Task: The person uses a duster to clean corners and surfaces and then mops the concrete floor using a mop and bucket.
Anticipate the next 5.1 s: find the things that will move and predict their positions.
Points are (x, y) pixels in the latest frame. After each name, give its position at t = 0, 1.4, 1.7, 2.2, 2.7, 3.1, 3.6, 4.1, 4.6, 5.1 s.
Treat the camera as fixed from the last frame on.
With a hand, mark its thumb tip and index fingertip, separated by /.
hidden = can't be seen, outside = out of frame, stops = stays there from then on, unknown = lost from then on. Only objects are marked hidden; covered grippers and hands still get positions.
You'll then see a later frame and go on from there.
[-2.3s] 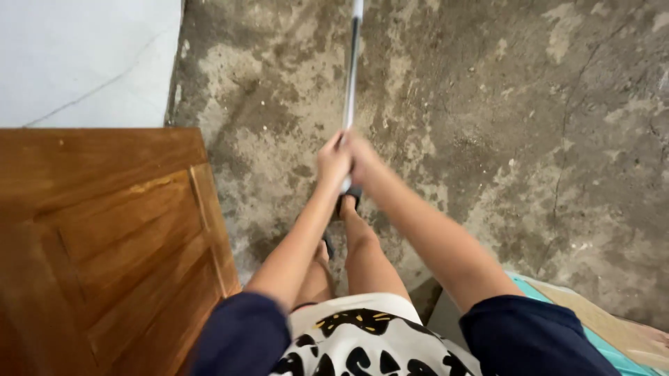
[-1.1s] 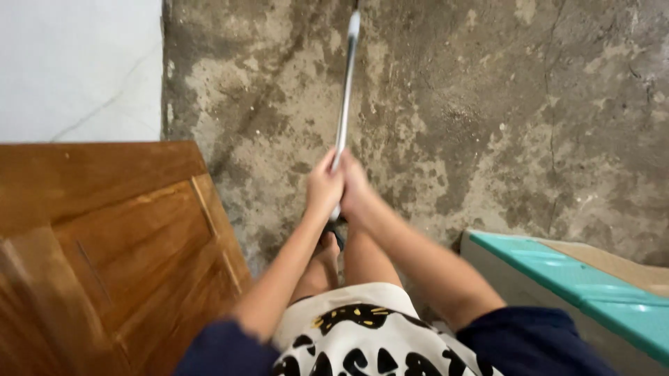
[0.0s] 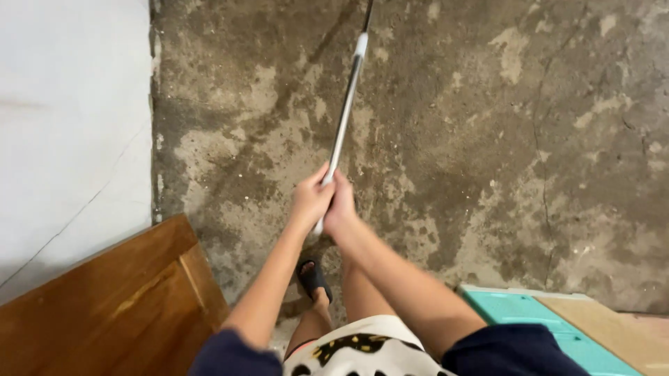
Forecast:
twist mop with metal handle: (361, 48) (377, 34) (332, 107) (331, 31) (309, 97) (288, 141) (284, 78) (332, 119) (375, 128) (369, 180)
left hand: (332, 183)/(327, 164) (364, 145)/(361, 135) (327, 242)/(322, 226) (335, 136)/(331, 128) (307, 218)/(308, 210) (292, 268)/(290, 252) (307, 178)/(300, 168) (313, 241)/(309, 217) (360, 223)/(353, 206) (348, 292)/(332, 262)
right hand: (337, 169)/(324, 177) (367, 134)/(354, 146) (329, 222)/(316, 237) (336, 125)/(326, 139) (313, 205)/(305, 212) (295, 248)/(284, 263) (308, 161)/(300, 175) (316, 221)/(305, 232) (361, 209)/(349, 220) (354, 270)/(335, 288)

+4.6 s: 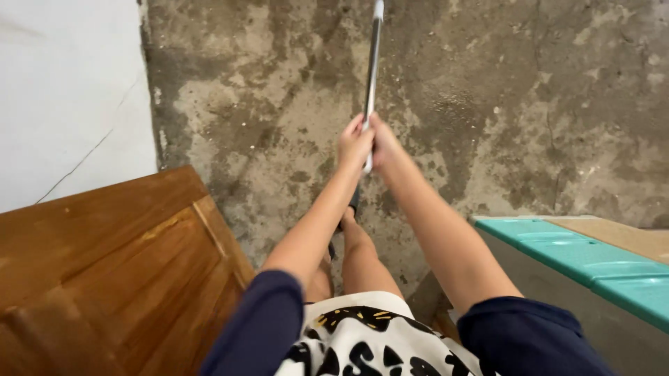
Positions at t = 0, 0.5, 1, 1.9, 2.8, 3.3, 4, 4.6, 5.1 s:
twist mop with metal handle: (378, 17) (384, 39) (363, 32) (373, 46) (341, 102) (327, 99) (323, 91) (296, 163) (284, 125)
left hand: (371, 126)/(363, 112) (371, 170)/(351, 145) (369, 146)/(362, 137) (381, 159)/(370, 150) (348, 221)/(342, 211) (354, 188)/(347, 180) (366, 201)/(355, 190) (346, 276)/(322, 253) (326, 182)/(315, 172)
right hand: (372, 113)/(360, 123) (375, 150)/(359, 164) (369, 127)/(359, 139) (382, 140)/(373, 159) (350, 203)/(343, 221) (347, 166)/(336, 178) (361, 181)/(356, 198) (339, 246)/(333, 269) (318, 173)/(314, 189)

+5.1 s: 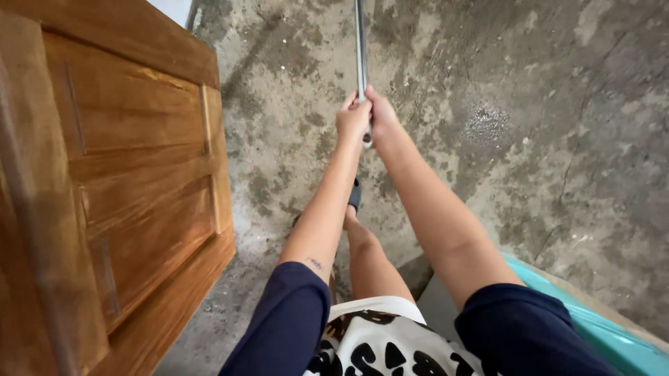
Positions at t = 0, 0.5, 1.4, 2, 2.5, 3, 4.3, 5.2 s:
twist mop with metal handle: (359, 15) (298, 38) (324, 38) (276, 41) (276, 94) (272, 143) (307, 95) (369, 80)
left hand: (368, 99)/(360, 88) (320, 173)/(320, 167) (347, 155)/(337, 144) (332, 171)/(322, 161) (310, 177)/(299, 159) (336, 250)/(320, 237) (320, 231)/(315, 216) (357, 166)/(354, 152)
right hand: (365, 86)/(355, 99) (322, 159)/(314, 174) (346, 140)/(338, 152) (329, 152)/(324, 175) (308, 149)/(307, 173) (332, 229)/(327, 248) (322, 217)/(313, 232) (360, 153)/(349, 164)

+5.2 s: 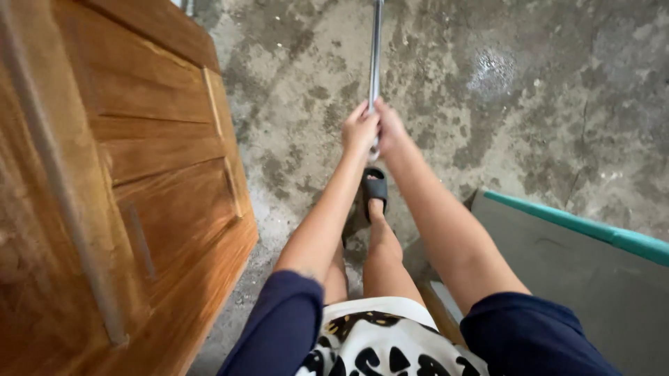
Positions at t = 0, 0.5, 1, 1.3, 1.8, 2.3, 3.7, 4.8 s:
twist mop with metal handle: (378, 15) (395, 14) outside outside outside (401, 82) (326, 330) outside
left hand: (377, 110)/(371, 98) (369, 145)/(364, 132) (408, 57)/(401, 61) (407, 6)/(398, 8) (417, 14)/(409, 24) (429, 23)/(419, 53) (364, 328)/(358, 320) outside
right hand: (378, 97)/(368, 110) (374, 132)/(362, 141) (412, 37)/(393, 60) (407, 3)/(393, 19) outside (420, 30)/(417, 41) (383, 276)/(379, 276) outside

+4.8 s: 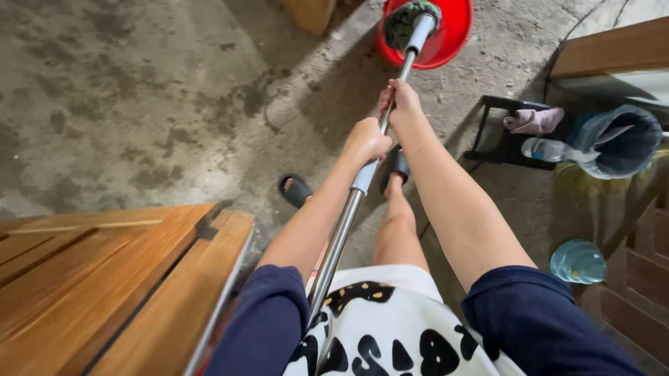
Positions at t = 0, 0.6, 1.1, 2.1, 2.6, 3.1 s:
twist mop with metal handle: (364, 178) (409, 127) (389, 142) (409, 125) (410, 114) (415, 108)
left hand: (384, 141)/(380, 146) (422, 93)/(418, 97) (411, 86)/(404, 96) (424, 116)/(417, 114) (417, 114)/(423, 116) (418, 108)/(428, 111)
right hand: (390, 80)/(395, 89) (416, 49)/(414, 61) (401, 23)/(410, 31) (420, 66)/(410, 74) (418, 53)/(412, 63) (420, 64)/(417, 72)

